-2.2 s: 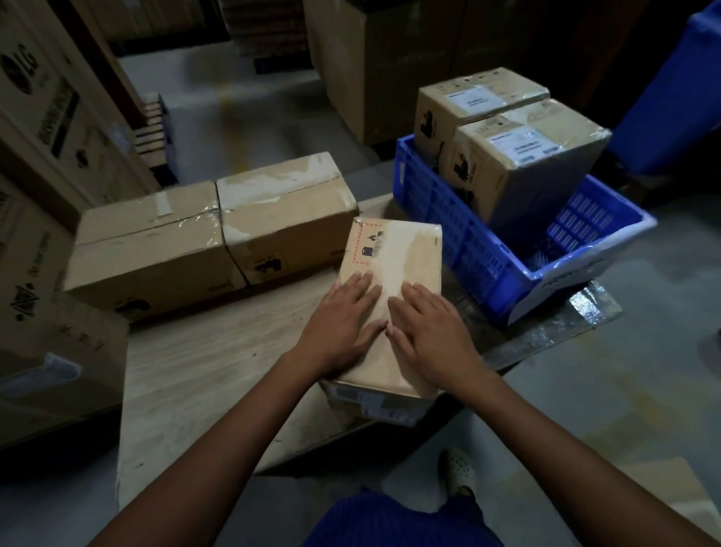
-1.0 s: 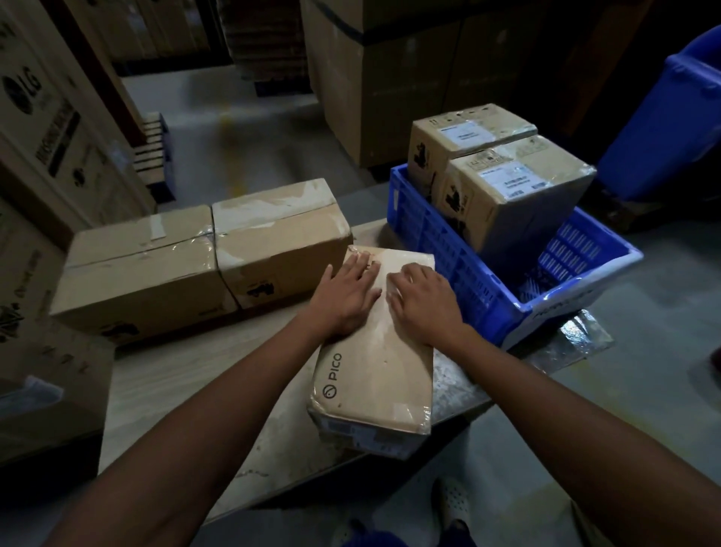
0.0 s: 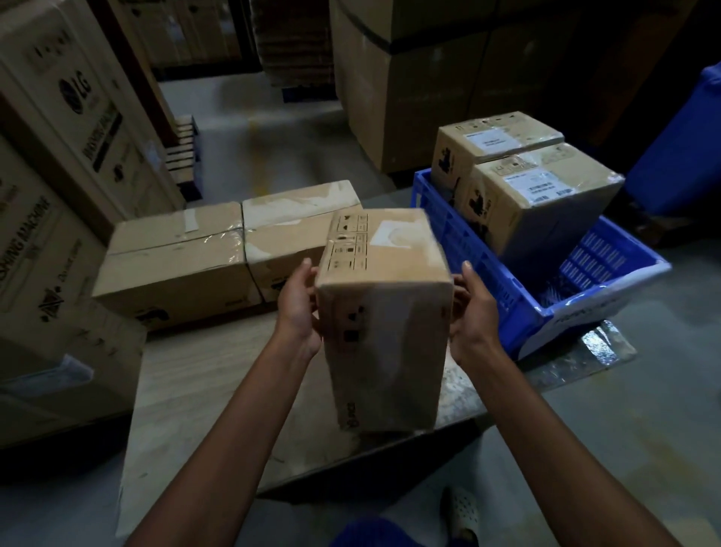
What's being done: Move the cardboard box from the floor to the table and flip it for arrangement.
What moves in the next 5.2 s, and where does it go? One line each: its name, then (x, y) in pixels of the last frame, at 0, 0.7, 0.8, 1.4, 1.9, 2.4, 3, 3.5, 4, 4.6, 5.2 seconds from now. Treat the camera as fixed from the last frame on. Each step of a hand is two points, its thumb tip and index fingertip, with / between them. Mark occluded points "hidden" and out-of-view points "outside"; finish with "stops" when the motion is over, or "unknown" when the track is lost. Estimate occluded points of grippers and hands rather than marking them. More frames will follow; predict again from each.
brown PICO cardboard box: (385, 314) (378, 326) (380, 324) (376, 333) (373, 341) (373, 339) (373, 339) (373, 339) (373, 339) (373, 348) (356, 348)
left hand: (312, 260)/(337, 269) (321, 276)/(341, 294) (335, 278)/(350, 292) (331, 309)/(325, 300) (352, 349)/(342, 311) (368, 372)/(361, 332) (368, 344)/(359, 309) (366, 317)/(361, 288) (358, 290)/(353, 265) (345, 297)/(337, 277) (377, 356)/(350, 345)
right hand: (460, 266)/(443, 286) (423, 264)/(404, 286) (418, 266)/(405, 290) (413, 302)/(413, 301) (395, 356)/(404, 321) (384, 373)/(387, 334) (377, 345)/(385, 319) (371, 320)/(379, 299) (374, 294)/(382, 266) (398, 294)/(404, 274) (355, 307)/(359, 284)

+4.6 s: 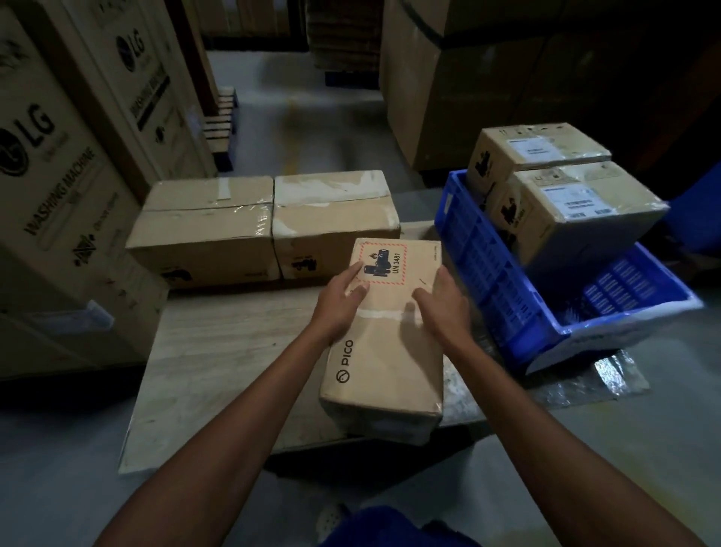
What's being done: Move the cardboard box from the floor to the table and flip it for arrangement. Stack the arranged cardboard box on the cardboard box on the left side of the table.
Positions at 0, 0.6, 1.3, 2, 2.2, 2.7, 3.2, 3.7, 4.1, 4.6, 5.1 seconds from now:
brown PICO cardboard box: (386, 336) (364, 331) (362, 329) (285, 220) (242, 214) (190, 164) (204, 182) (201, 182) (191, 182) (191, 182) hidden
left hand: (364, 284)/(360, 263) (390, 344)/(364, 330) (302, 315)/(267, 307) (99, 167)/(162, 188) (39, 99)/(106, 147) (67, 131)/(60, 125) (98, 171)/(87, 158) (120, 153)/(87, 127) (244, 151)/(221, 105) (551, 286)/(544, 218) outside
right hand: (418, 288)/(426, 270) (374, 294)/(381, 273) (429, 291)/(439, 271) (382, 188)/(391, 168) (334, 184)/(348, 136) (245, 136)/(261, 147) (248, 168)/(262, 172) (227, 163)/(252, 144) (272, 151)/(308, 109) (606, 300)/(683, 264) outside

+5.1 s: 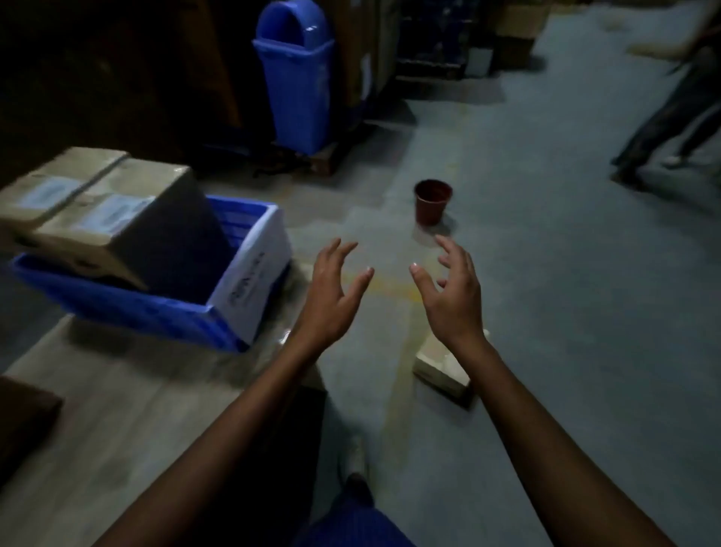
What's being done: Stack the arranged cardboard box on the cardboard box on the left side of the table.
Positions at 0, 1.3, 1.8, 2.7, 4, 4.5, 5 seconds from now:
cardboard box with torn white patches: (448, 363) (448, 363) (463, 336) (506, 273) outside (79, 535) (61, 478)
left hand: (371, 268)/(359, 246) (432, 314)/(428, 322) (436, 328)/(440, 335) (469, 245)/(464, 246) outside outside outside
right hand: (415, 261)/(436, 236) (486, 352)/(481, 362) (485, 348)/(478, 363) (541, 275)/(556, 264) (151, 437)/(160, 358) (126, 421)/(125, 407) (109, 458)/(127, 461)

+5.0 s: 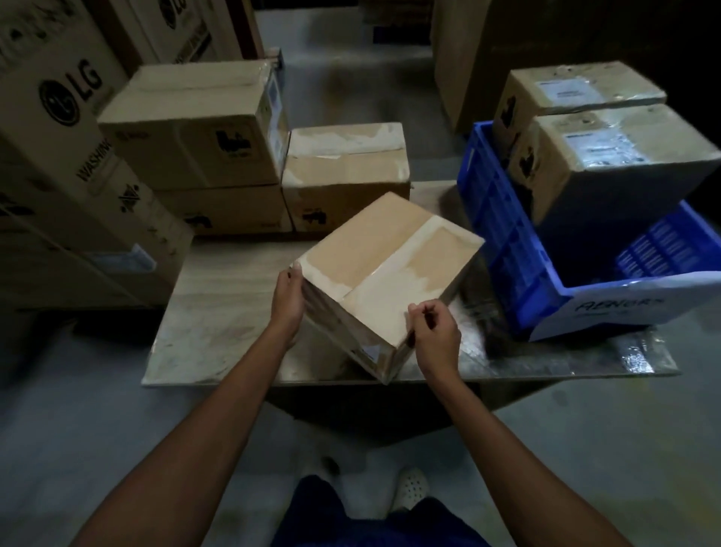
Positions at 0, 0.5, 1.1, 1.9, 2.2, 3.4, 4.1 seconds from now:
cardboard box with torn white patches: (385, 282) (362, 271) (358, 269) (358, 269) (358, 269) (358, 269) (367, 278)
left hand: (295, 264)/(300, 267) (297, 288)/(287, 303) (339, 304)/(347, 280) (355, 289)/(359, 261) (360, 280)/(362, 247) (372, 241)/(373, 214) (347, 199)/(331, 219)
right hand: (411, 305)/(414, 319) (405, 298)/(410, 306) (358, 314)/(378, 300) (361, 299)/(380, 281) (363, 283)/(380, 257) (376, 252)/(392, 221) (384, 248)/(436, 214)

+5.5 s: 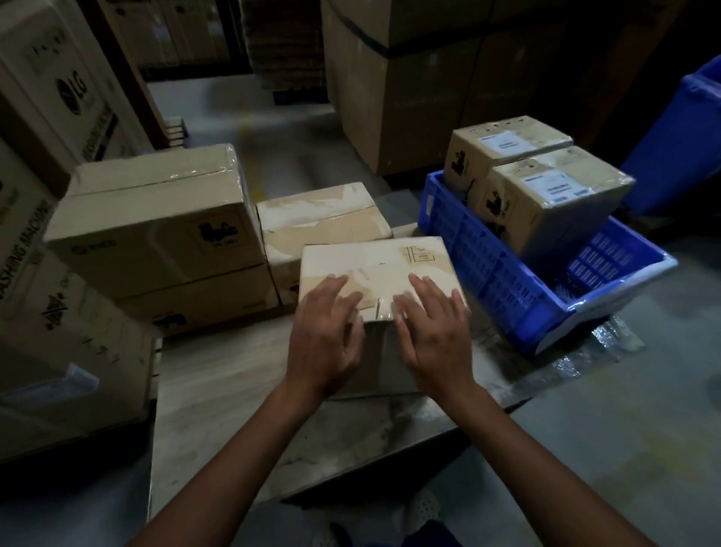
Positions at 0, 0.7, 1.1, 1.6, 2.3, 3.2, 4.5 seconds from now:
cardboard box with torn white patches: (380, 310) (377, 315) (377, 315) (377, 315) (376, 316) (390, 332) (388, 339)
left hand: (355, 317)/(354, 296) (374, 302)/(363, 267) (375, 287)/(368, 253) (373, 278)/(365, 247) (337, 256)/(317, 235) (337, 312)/(331, 312) (375, 358)/(373, 326)
right hand: (400, 314)/(400, 298) (390, 300)/(392, 269) (384, 277)/(395, 252) (377, 276)/(387, 250) (404, 261)/(435, 228) (443, 311)/(454, 318) (387, 357)/(400, 329)

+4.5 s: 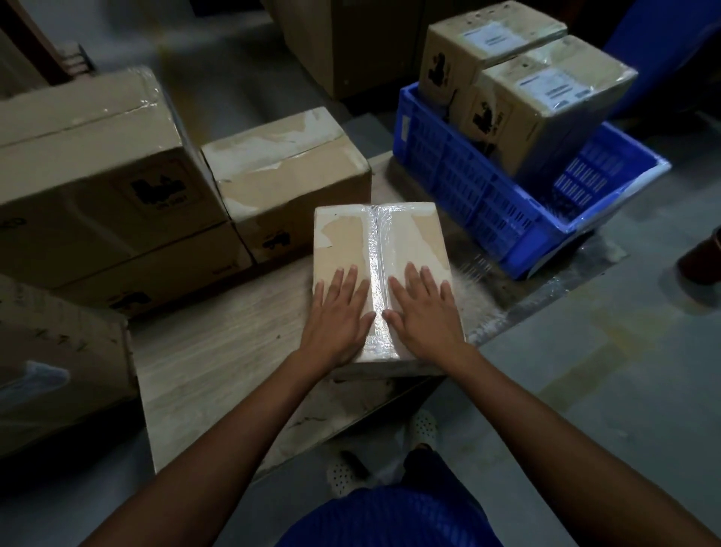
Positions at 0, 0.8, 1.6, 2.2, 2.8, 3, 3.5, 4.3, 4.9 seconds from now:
cardboard box with torn white patches: (381, 288) (381, 288) (381, 288) (381, 288) (381, 290) (380, 292) (387, 278) (366, 261) (363, 261)
left hand: (373, 310)/(364, 275) (376, 284)/(370, 252) (376, 263)/(366, 227) (372, 232)/(362, 205) (368, 221)/(353, 199) (358, 211)/(333, 208) (328, 162)/(328, 179) (287, 251)/(291, 245) (352, 263)/(342, 242)
right hand: (385, 307)/(394, 274) (383, 288)/(387, 258) (383, 268)/(390, 240) (374, 238)/(383, 212) (375, 231)/(385, 199) (394, 210)/(411, 193) (456, 163)/(453, 177) (448, 236)/(451, 235) (388, 267)/(390, 247)

